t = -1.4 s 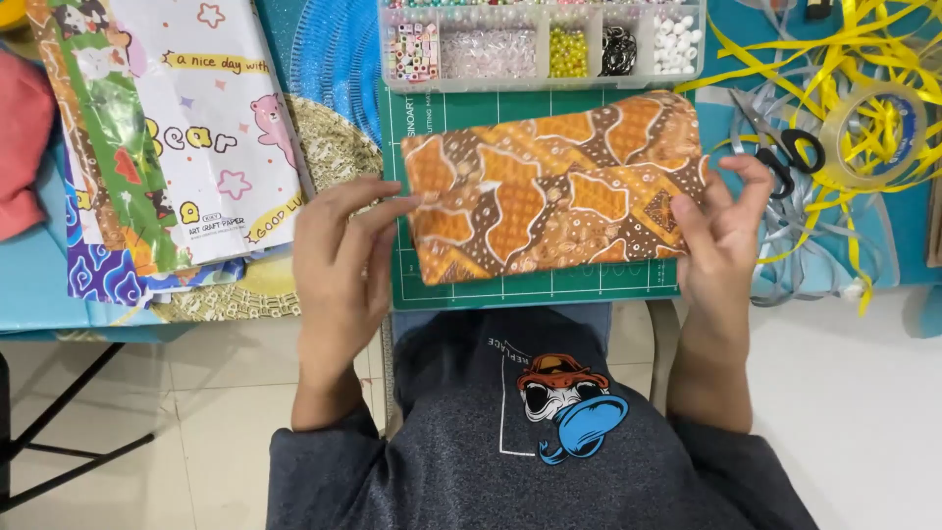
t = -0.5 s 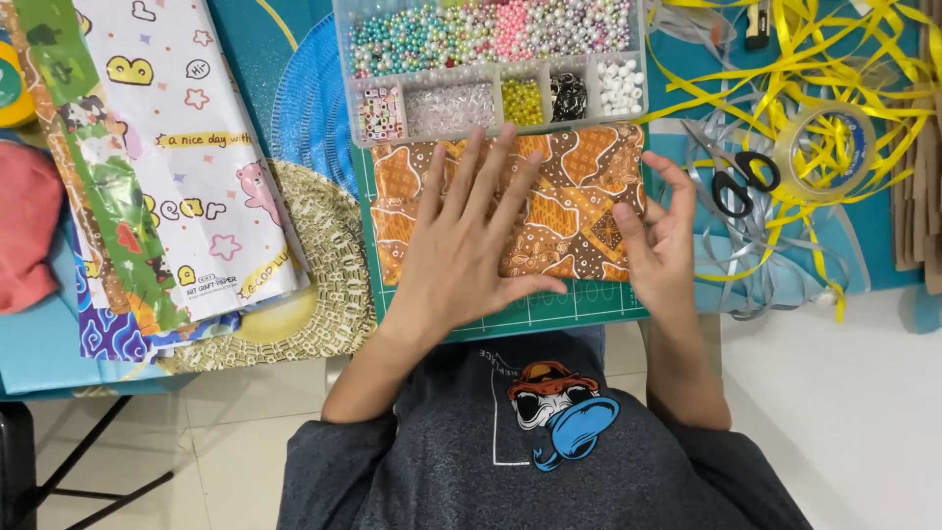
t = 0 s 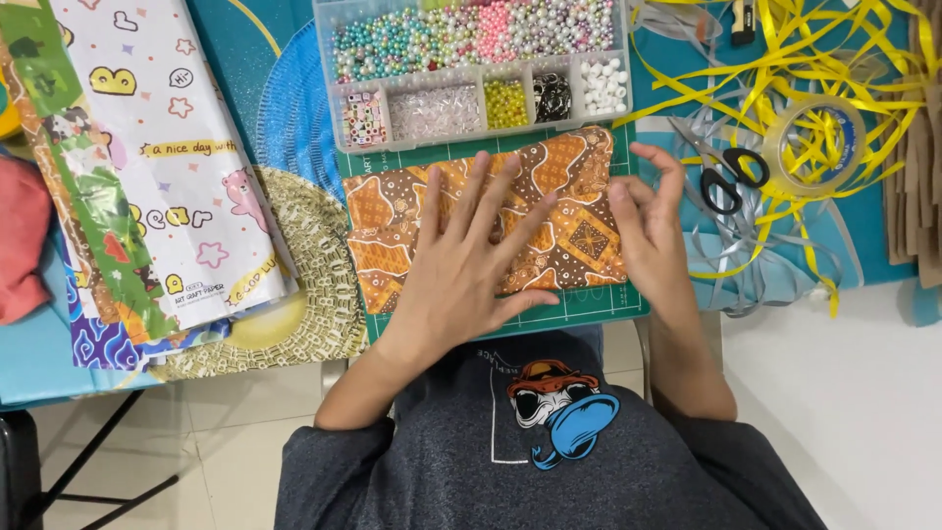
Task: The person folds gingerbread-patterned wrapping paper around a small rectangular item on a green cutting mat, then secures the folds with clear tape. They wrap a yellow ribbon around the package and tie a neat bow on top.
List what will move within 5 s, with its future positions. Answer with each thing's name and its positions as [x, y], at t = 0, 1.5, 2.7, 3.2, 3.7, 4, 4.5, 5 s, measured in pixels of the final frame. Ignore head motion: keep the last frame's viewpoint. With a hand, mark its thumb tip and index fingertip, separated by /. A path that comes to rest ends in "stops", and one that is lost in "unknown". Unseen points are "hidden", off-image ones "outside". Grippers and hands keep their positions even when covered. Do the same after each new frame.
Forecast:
orange gingerbread-patterned wrapped package: [483, 221] [467, 226] [461, 229] stops
left hand: [567, 304]/[559, 194] [537, 272]/[544, 256] [572, 300]/[528, 242] [571, 292]/[525, 258] [561, 301]/[531, 236] [549, 295]/[535, 234] [541, 286]/[527, 271] [531, 276]/[524, 270]
right hand: [616, 188]/[629, 153] [534, 288]/[550, 270] [540, 197]/[534, 143] [562, 152]/[575, 144] [557, 286]/[555, 215] [525, 316]/[524, 221] [556, 288]/[551, 245] [549, 286]/[547, 268]

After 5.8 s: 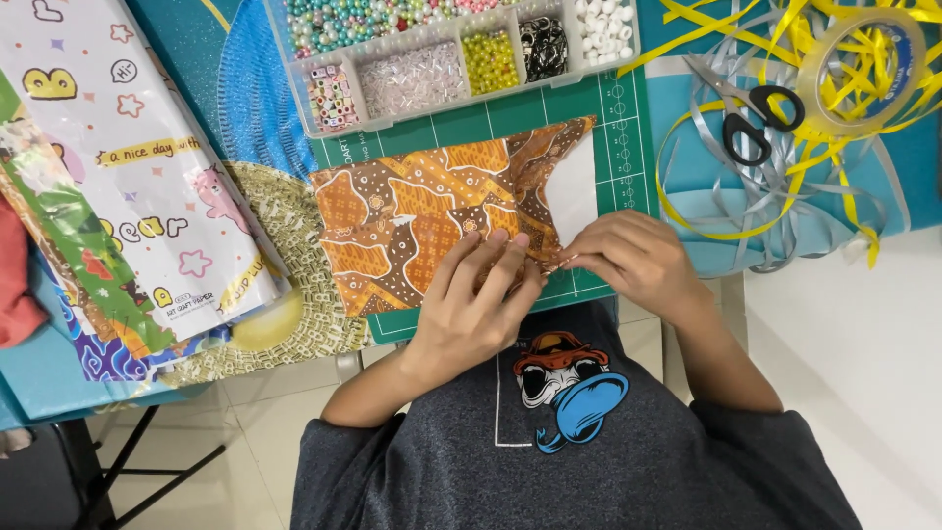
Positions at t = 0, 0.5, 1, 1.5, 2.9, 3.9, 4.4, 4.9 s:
left hand: [530, 271]/[529, 269] [534, 252]/[532, 250] [538, 252]/[523, 245] [541, 248]/[524, 240] [545, 247]/[524, 229] [548, 251]/[522, 235] [527, 254]/[529, 233] [520, 258]/[528, 224]
right hand: [563, 256]/[564, 255] [554, 215]/[555, 209] [556, 233]/[556, 210] [540, 209]/[532, 210] [547, 213]/[542, 205] [536, 209]/[531, 194] [525, 204]/[526, 185] [534, 255]/[574, 174]

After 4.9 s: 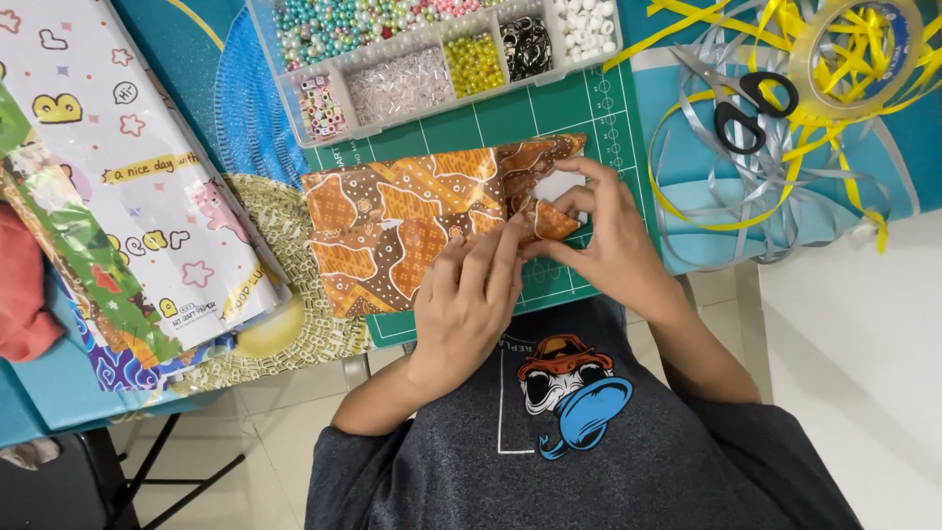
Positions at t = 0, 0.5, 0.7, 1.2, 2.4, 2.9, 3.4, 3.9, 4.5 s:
left hand: [509, 255]/[514, 220] [507, 259]/[525, 228] [504, 254]/[524, 221] [507, 255]/[524, 222] [502, 252]/[514, 220] [496, 249]/[513, 197] [500, 241]/[509, 189] [501, 241]/[496, 205] [504, 222]/[504, 211]
right hand: [526, 252]/[561, 169] [527, 217]/[546, 172] [533, 210]/[544, 189] [510, 297]/[510, 251] [506, 335]/[513, 223] [525, 296]/[533, 208] [548, 170]/[548, 155] [526, 206]/[535, 192] [528, 223]/[531, 243]

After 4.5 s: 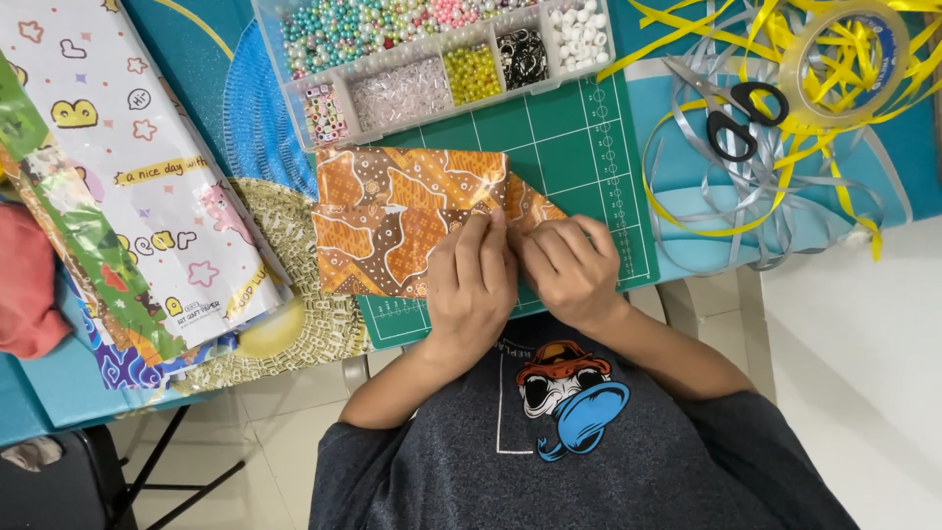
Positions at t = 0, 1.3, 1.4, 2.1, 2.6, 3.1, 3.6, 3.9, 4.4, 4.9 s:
left hand: [498, 225]/[497, 215] [485, 247]/[484, 243] stops
right hand: [522, 228]/[526, 247] [514, 217]/[520, 154] [514, 227]/[525, 157] [489, 283]/[516, 244] [510, 300]/[506, 257] [549, 270]/[548, 247] [542, 265]/[543, 259] [559, 273]/[543, 250] [583, 234]/[522, 224] [598, 265]/[543, 245]

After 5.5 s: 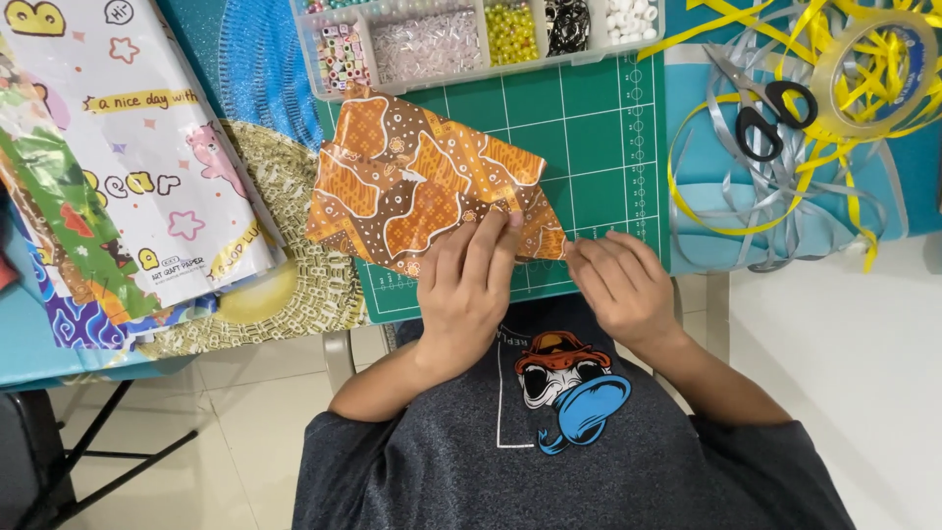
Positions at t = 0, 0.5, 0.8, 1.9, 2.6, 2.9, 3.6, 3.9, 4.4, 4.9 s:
orange gingerbread-patterned wrapped package: [428, 188] [428, 189] [427, 190] [424, 189] [411, 194] [416, 195] [429, 202] [490, 197] [485, 188] [483, 187]
left hand: [508, 225]/[514, 217] [508, 226]/[512, 218] [510, 225]/[510, 220] [504, 248]/[518, 235] [474, 278]/[488, 252] [478, 271]/[507, 244] [474, 282]/[479, 250] [497, 280]/[490, 241] [497, 256]/[508, 226] [491, 251]/[500, 224]
right hand: [566, 249]/[570, 253] [613, 216]/[540, 203] [626, 239]/[558, 215] [516, 274]/[533, 242] [526, 296]/[517, 236] [532, 290]/[518, 239] [526, 267]/[542, 256] [549, 292]/[544, 286] [535, 304]/[530, 300] [539, 309]/[539, 317]

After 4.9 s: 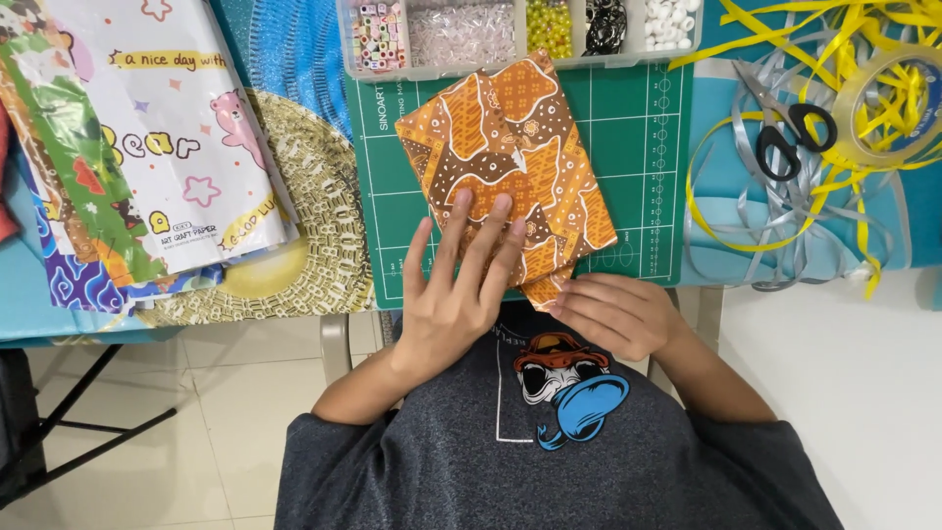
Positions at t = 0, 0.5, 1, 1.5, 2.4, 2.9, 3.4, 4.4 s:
roll of clear tape: [895, 106] [895, 106] [895, 106] [895, 106] [895, 106] [895, 106] [905, 108] [600, 231]
left hand: [513, 244]/[526, 217] [511, 272]/[542, 233] [511, 266]/[544, 234] [519, 256]/[541, 230] [545, 268]/[548, 243] [548, 262]/[552, 239] [565, 268]/[574, 214] [626, 341]/[603, 176]
right hand: [552, 307]/[551, 315] [540, 285]/[546, 289] [547, 288]/[549, 279] [544, 244]/[546, 224] [545, 273]/[551, 252] [564, 277]/[569, 256] [860, 139]/[871, 138] [591, 264]/[569, 250]

